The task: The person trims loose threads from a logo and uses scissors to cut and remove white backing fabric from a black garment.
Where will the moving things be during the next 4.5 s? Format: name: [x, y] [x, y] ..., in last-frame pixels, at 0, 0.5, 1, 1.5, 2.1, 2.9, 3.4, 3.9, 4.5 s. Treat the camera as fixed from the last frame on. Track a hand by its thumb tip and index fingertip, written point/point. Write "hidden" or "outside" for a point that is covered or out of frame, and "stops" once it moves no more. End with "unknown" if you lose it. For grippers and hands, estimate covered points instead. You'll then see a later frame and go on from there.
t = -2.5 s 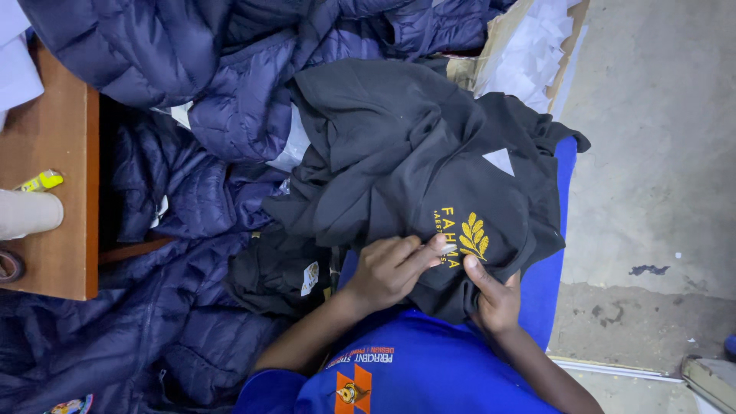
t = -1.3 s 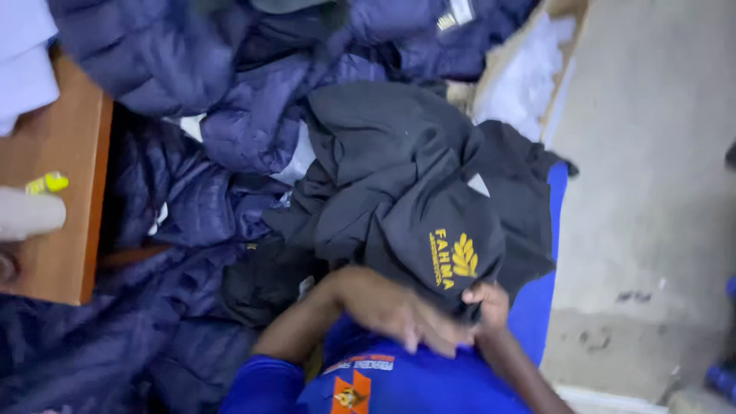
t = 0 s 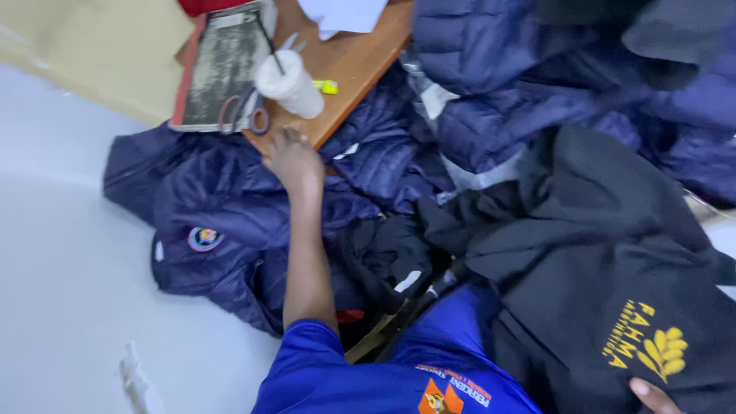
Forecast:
black garment with gold leaf logo: hidden [598, 289] [602, 283] [591, 275] [584, 270] stops
yellow lighter: [324, 86] [324, 86] [495, 280] [563, 355] [574, 360] [577, 351] [583, 331] [587, 328] [586, 363]
left hand: [300, 136]/[290, 127] [357, 103]/[360, 79] [496, 261]/[500, 235] [574, 329]/[569, 375] [582, 343]/[568, 376] [582, 333]/[569, 365] [586, 312]/[575, 348] [592, 304]/[580, 341] [598, 339]/[579, 367]

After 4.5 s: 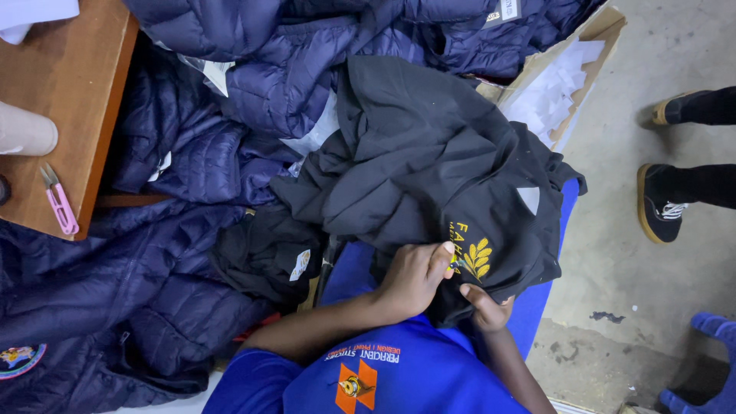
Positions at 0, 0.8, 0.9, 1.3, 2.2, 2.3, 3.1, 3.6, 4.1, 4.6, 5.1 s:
black garment with gold leaf logo: [431, 184] [434, 185] [437, 187] [440, 190] [441, 190] [437, 190] [439, 187] [436, 190] [433, 189] [448, 187] [434, 191]
pink thread snips: [60, 202] [60, 202] [60, 202] [61, 186] [471, 253] [472, 253] [477, 252] [476, 247] [473, 245] [206, 164] [46, 204]
yellow lighter: [449, 269] [79, 105] [80, 99] [75, 123] stops
left hand: [449, 244]/[447, 274] [80, 113]/[63, 98] [80, 109]/[59, 88] [71, 194]/[55, 194] [474, 262]/[483, 241] [473, 260]/[483, 239] [476, 258]/[487, 239] [471, 252]/[484, 237] [468, 249]/[480, 242] [201, 177]/[226, 160] [185, 185]/[177, 153]
right hand: [463, 287]/[471, 271] [493, 248]/[510, 233] [489, 251]/[515, 226] [505, 266]/[515, 236] [519, 280]/[509, 248] [517, 280]/[506, 248] [511, 280]/[501, 243] [508, 283]/[495, 249] [504, 282]/[493, 250] [508, 276]/[527, 239] [480, 275]/[490, 256]

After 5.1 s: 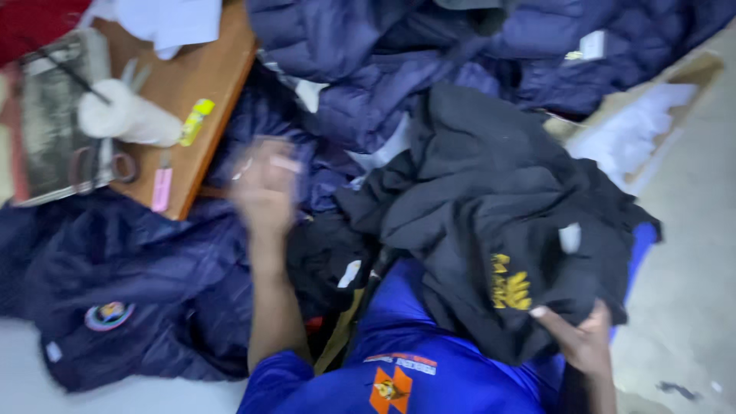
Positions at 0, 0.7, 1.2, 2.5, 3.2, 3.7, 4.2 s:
black garment with gold leaf logo: [495, 219] [490, 205] [483, 187] [492, 165] [470, 195] [453, 195] [470, 190]
white backing fabric: hidden [550, 283] [547, 242] [494, 242] [560, 255] [534, 264] [537, 265]
left hand: [279, 181]/[278, 154] [544, 341]/[550, 337] [542, 261]/[509, 200] [454, 220]/[459, 213] [517, 295]/[535, 256] [247, 192]/[251, 187] [127, 153]/[87, 157]
right hand: [536, 310]/[549, 292] [513, 318]/[520, 292] [527, 288]/[541, 262] [548, 293]/[538, 283] [515, 301]/[522, 253] [536, 263]/[546, 246] [561, 263]/[543, 257]

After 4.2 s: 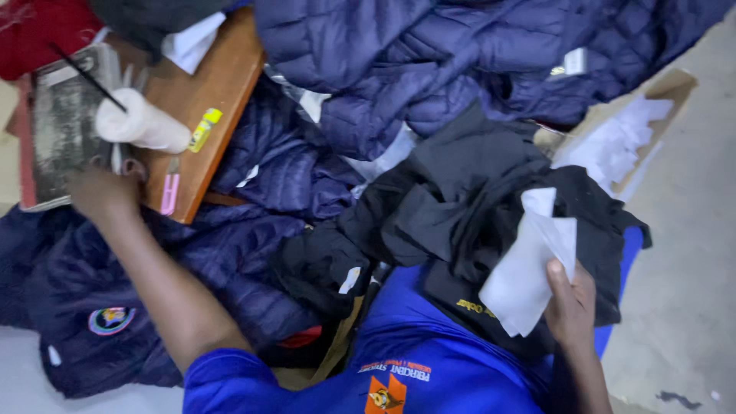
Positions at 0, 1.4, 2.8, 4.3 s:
black garment with gold leaf logo: [466, 195] [477, 185] [479, 195] [467, 195]
large dark-handled scissors: [121, 155] [572, 189] [483, 291] [495, 275]
white backing fabric: [531, 265] [545, 270] [592, 249] [538, 269]
left hand: [135, 165]/[97, 168] [545, 221]/[549, 190] [461, 327]/[444, 323] [469, 314]/[464, 307]
right hand: [553, 262]/[536, 257] [556, 261]/[555, 293] [567, 273]/[572, 250] [529, 295]/[535, 316]

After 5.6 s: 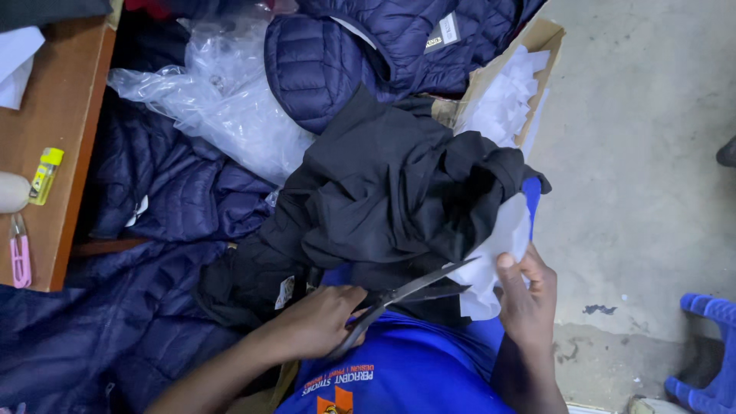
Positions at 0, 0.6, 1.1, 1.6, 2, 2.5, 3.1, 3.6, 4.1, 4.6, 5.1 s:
black garment with gold leaf logo: [391, 184] [381, 184] [372, 188] [374, 188] [375, 188] [387, 190] [369, 188] [370, 189] [370, 188] [377, 189] [380, 191]
large dark-handled scissors: [394, 296] [391, 294] [397, 293] [409, 294] [396, 287] [383, 295] [376, 270] [378, 278] [386, 279] [385, 281] [367, 287]
white backing fabric: [495, 259] [479, 262] [465, 274] [444, 285] [481, 292] [584, 256] [462, 231] [450, 243] [447, 259] [440, 291] [494, 287]
left hand: [361, 332]/[354, 319] [361, 335]/[358, 308] [371, 330]/[361, 315] [383, 331]/[372, 313] [342, 305]/[344, 296] [340, 317]/[338, 306] [357, 309]/[345, 305] [346, 321]/[337, 310] [358, 320]/[344, 312] [341, 304]/[338, 295] [321, 307]/[321, 300]
right hand: [503, 257]/[489, 272] [483, 265]/[468, 269] [462, 279]/[446, 274] [440, 296]/[434, 300] [495, 267]/[471, 261] [566, 246]/[549, 259] [455, 227]/[448, 220] [443, 243]/[434, 241] [431, 268]/[430, 278] [438, 288]/[436, 276] [502, 263]/[500, 258]

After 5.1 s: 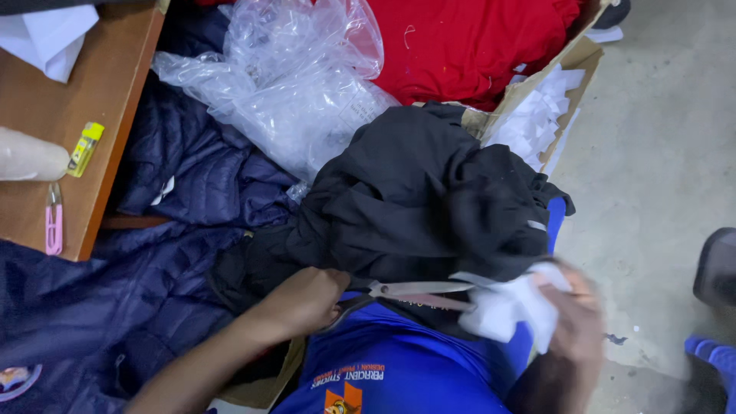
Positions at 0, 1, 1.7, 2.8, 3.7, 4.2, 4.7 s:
black garment with gold leaf logo: [408, 195] [399, 185] [392, 189] [372, 186] [260, 219] [266, 229] [266, 229]
large dark-handled scissors: [385, 290] [394, 237] [388, 284] [448, 182] [179, 164] [261, 197] [356, 146]
white backing fabric: [515, 305] [451, 277] [436, 284] [438, 277] [500, 257] [520, 255] [568, 170]
left hand: [338, 305]/[339, 298] [378, 286]/[369, 278] [346, 318]/[339, 312] [418, 223]/[410, 196] [184, 220]/[172, 198] [271, 222]/[245, 213] [381, 191]/[378, 188]
right hand: [527, 282]/[524, 276] [452, 258]/[449, 269] [434, 265]/[426, 270] [440, 255]/[441, 264] [526, 230]/[516, 219] [560, 233]/[548, 223] [605, 161]/[590, 161]

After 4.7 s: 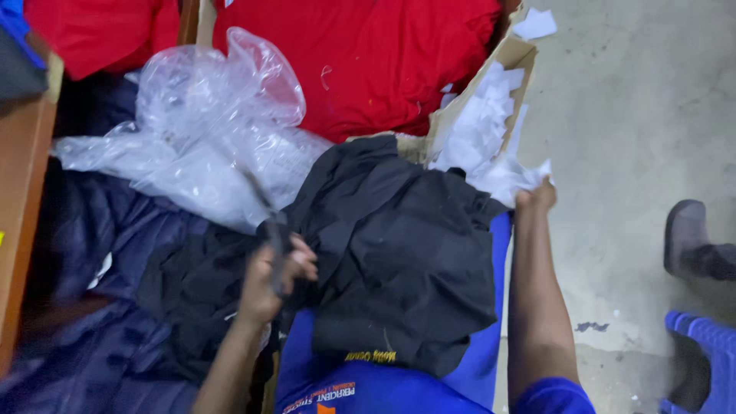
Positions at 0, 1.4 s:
large dark-handled scissors: [270, 213] outside
left hand: [303, 254]/[302, 250] outside
right hand: [544, 169]/[531, 169] [465, 269]/[451, 262]

